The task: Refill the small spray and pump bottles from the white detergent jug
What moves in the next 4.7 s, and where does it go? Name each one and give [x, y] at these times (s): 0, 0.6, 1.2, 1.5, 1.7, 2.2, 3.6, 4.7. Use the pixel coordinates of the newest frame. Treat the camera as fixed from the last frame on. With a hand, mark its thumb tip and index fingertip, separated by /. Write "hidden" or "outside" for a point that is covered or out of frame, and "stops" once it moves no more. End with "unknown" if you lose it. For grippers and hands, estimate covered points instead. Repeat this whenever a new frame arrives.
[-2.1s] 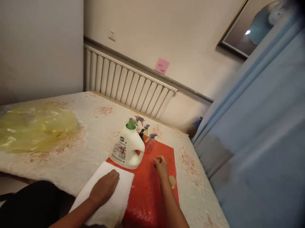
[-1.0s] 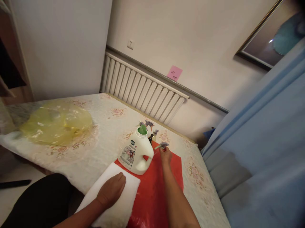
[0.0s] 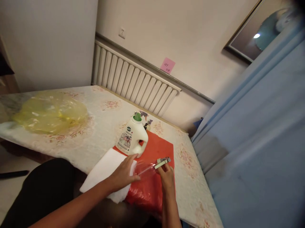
clear pink plastic bottle: [142, 170] [137, 185] [138, 193] [138, 195] [139, 195] [138, 196] [139, 197] [140, 199]
grey and green trigger spray head with tube: [163, 161] [153, 173] [156, 172] [157, 173] [157, 173] [155, 173] [156, 173] [157, 176]
left hand: [137, 175]/[138, 155] [138, 198]/[141, 172] [136, 205]/[145, 180] [136, 208]/[145, 182] [136, 208]/[145, 184] [135, 208]/[145, 184] [135, 209]/[145, 188] [137, 213]/[147, 190]
right hand: [156, 164]/[156, 161] [147, 174]/[148, 171] [149, 177]/[149, 172] [148, 179]/[150, 175] [149, 179]/[151, 176] [148, 179]/[151, 172] [150, 181]/[152, 173] [149, 182]/[153, 174]

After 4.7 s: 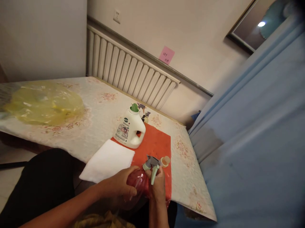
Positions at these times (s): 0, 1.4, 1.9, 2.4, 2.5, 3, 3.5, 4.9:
clear pink plastic bottle: [136, 184] [133, 186] [130, 183] [120, 153] [119, 150] [114, 148] [106, 141] [109, 148]
grey and green trigger spray head with tube: [153, 163] [165, 165] [178, 164] [163, 152] [158, 151] [146, 149] [141, 148] [133, 144]
white detergent jug with green spout: [130, 129] [130, 129] [130, 129] [130, 129] [130, 129] [130, 129] [130, 129] [130, 115]
left hand: [133, 196]/[143, 176] [128, 201]/[136, 186] [125, 193]/[134, 178] [121, 153]/[128, 141] [121, 151]/[130, 140] [112, 149]/[127, 143] [102, 141]/[121, 135] [106, 150]/[120, 143]
right hand: [145, 169]/[149, 162] [160, 165]/[165, 158] [170, 162]/[174, 158] [159, 151]/[163, 150] [154, 151]/[158, 149] [146, 149]/[147, 149] [143, 143]/[148, 139] [137, 117]/[140, 117]

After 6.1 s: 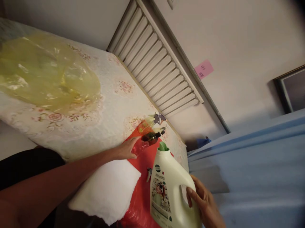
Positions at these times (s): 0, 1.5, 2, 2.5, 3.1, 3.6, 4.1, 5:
left hand: [136, 157]/[142, 137] [136, 157]/[141, 142] stops
right hand: [188, 186]/[184, 175] [181, 180]/[176, 168] stops

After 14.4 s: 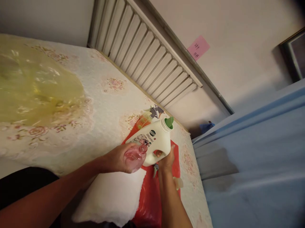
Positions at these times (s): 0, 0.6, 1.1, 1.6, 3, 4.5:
clear pink plastic bottle: [134, 158] [140, 176] [155, 195] [159, 191] stops
grey and green trigger spray head with tube: [156, 168] [158, 168] [183, 172] [219, 192] [175, 191] [175, 190]
left hand: [141, 166]/[143, 152] [146, 189]/[149, 171] [152, 214]/[156, 180] [156, 207]/[159, 177] [159, 211]/[162, 181] [158, 210]/[159, 179]
right hand: [168, 145]/[160, 152] [159, 173]/[161, 174] [184, 178]/[181, 176] [218, 194]/[215, 184] [177, 200]/[174, 192] [177, 199]/[174, 192]

